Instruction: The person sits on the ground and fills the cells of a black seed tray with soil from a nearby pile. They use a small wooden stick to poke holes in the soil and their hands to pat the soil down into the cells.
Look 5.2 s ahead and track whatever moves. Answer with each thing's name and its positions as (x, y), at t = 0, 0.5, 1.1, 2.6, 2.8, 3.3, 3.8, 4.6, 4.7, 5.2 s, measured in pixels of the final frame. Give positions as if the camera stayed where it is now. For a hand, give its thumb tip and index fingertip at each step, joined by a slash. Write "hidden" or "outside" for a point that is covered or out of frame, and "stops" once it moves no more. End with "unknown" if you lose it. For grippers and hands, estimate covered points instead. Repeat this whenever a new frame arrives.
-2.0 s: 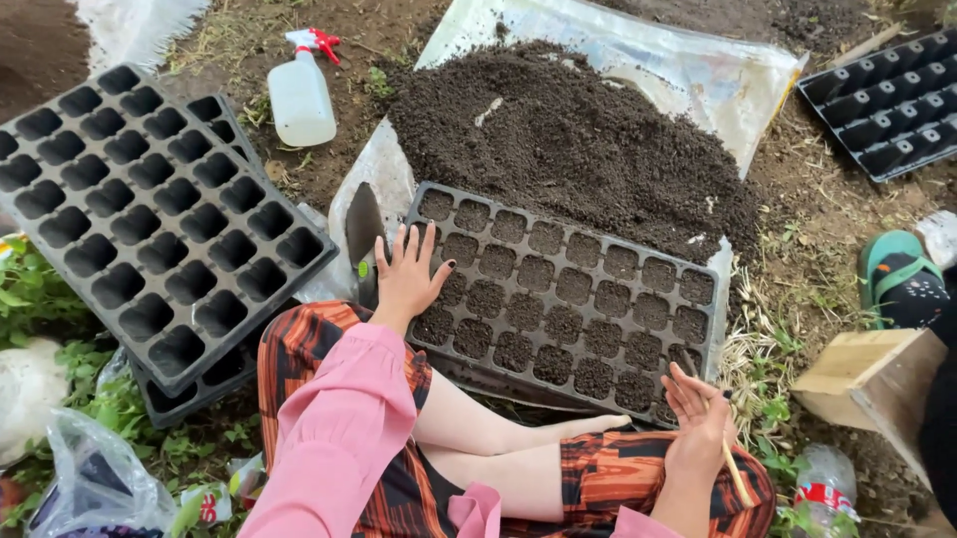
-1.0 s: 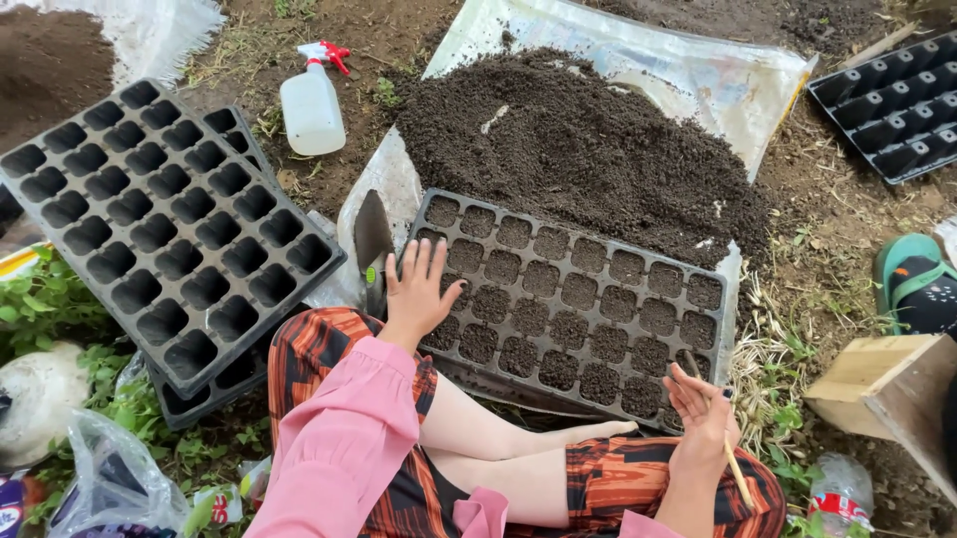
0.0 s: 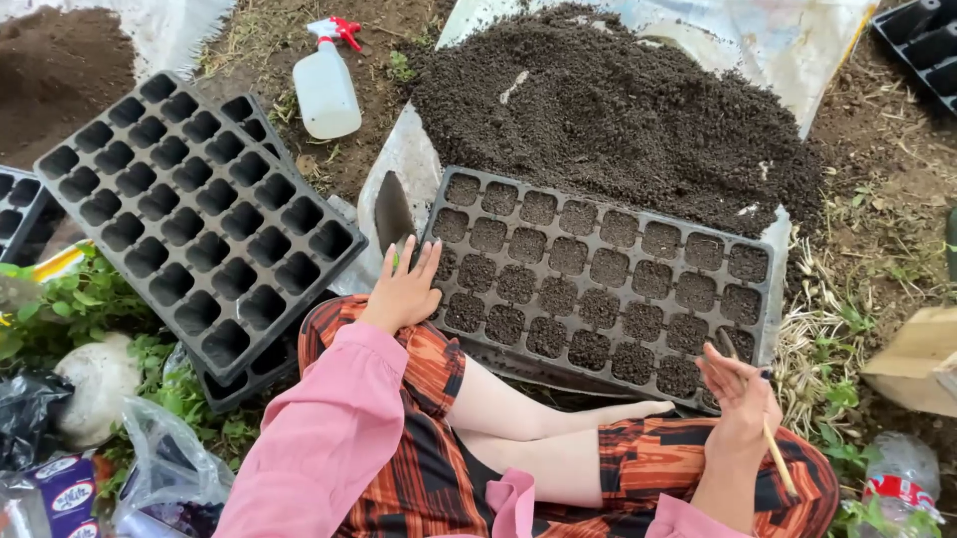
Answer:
left hand: (436, 287)/(440, 244) (454, 285)/(447, 243) (462, 288)/(456, 246) (470, 285)/(456, 242) (469, 281)/(454, 238) (471, 291)/(458, 245) (478, 295)/(471, 249) (478, 295)/(465, 246) (479, 297)/(466, 246) (480, 301)/(470, 252)

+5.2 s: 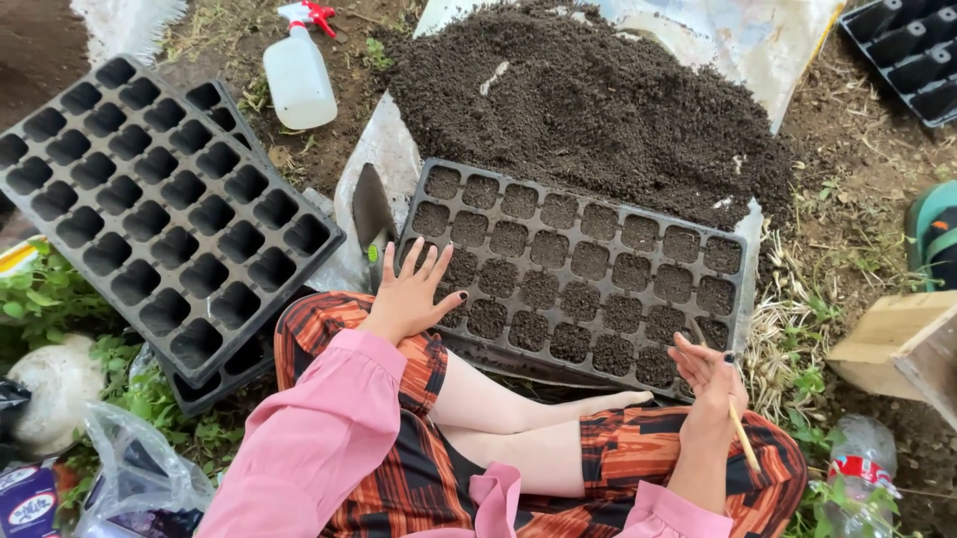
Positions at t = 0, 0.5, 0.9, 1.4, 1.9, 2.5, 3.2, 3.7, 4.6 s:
left hand: (462, 296)/(450, 247) (448, 311)/(423, 257) (459, 308)/(439, 255) (462, 305)/(443, 254) (465, 291)/(445, 247) (463, 275)/(438, 234) (470, 295)/(443, 247) (473, 294)/(445, 247) (476, 285)/(453, 238)

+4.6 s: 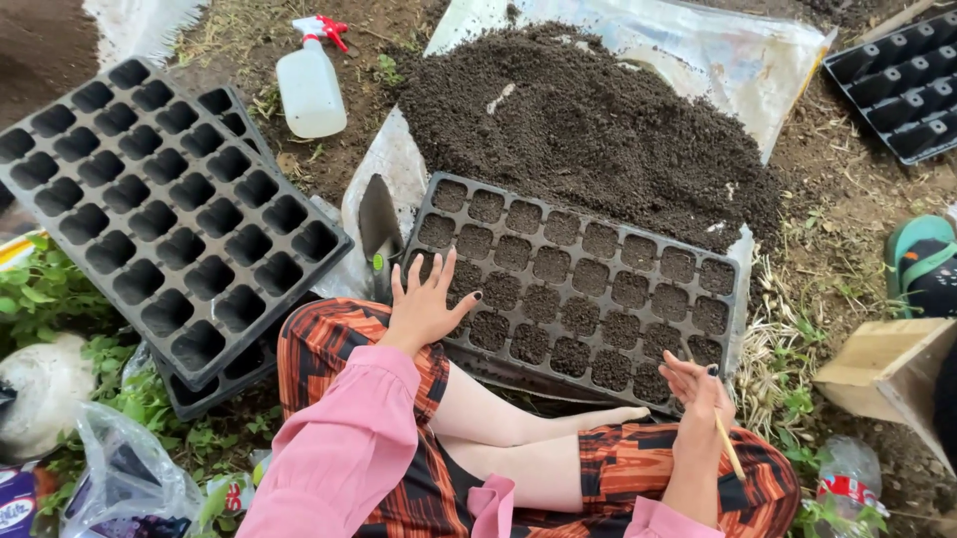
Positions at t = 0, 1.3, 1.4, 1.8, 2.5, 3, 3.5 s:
left hand: (476, 297)/(456, 250) (468, 296)/(440, 253) (464, 292)/(438, 249) (474, 307)/(453, 258) (491, 317)/(476, 264) (497, 322)/(482, 269) (501, 323)/(488, 269)

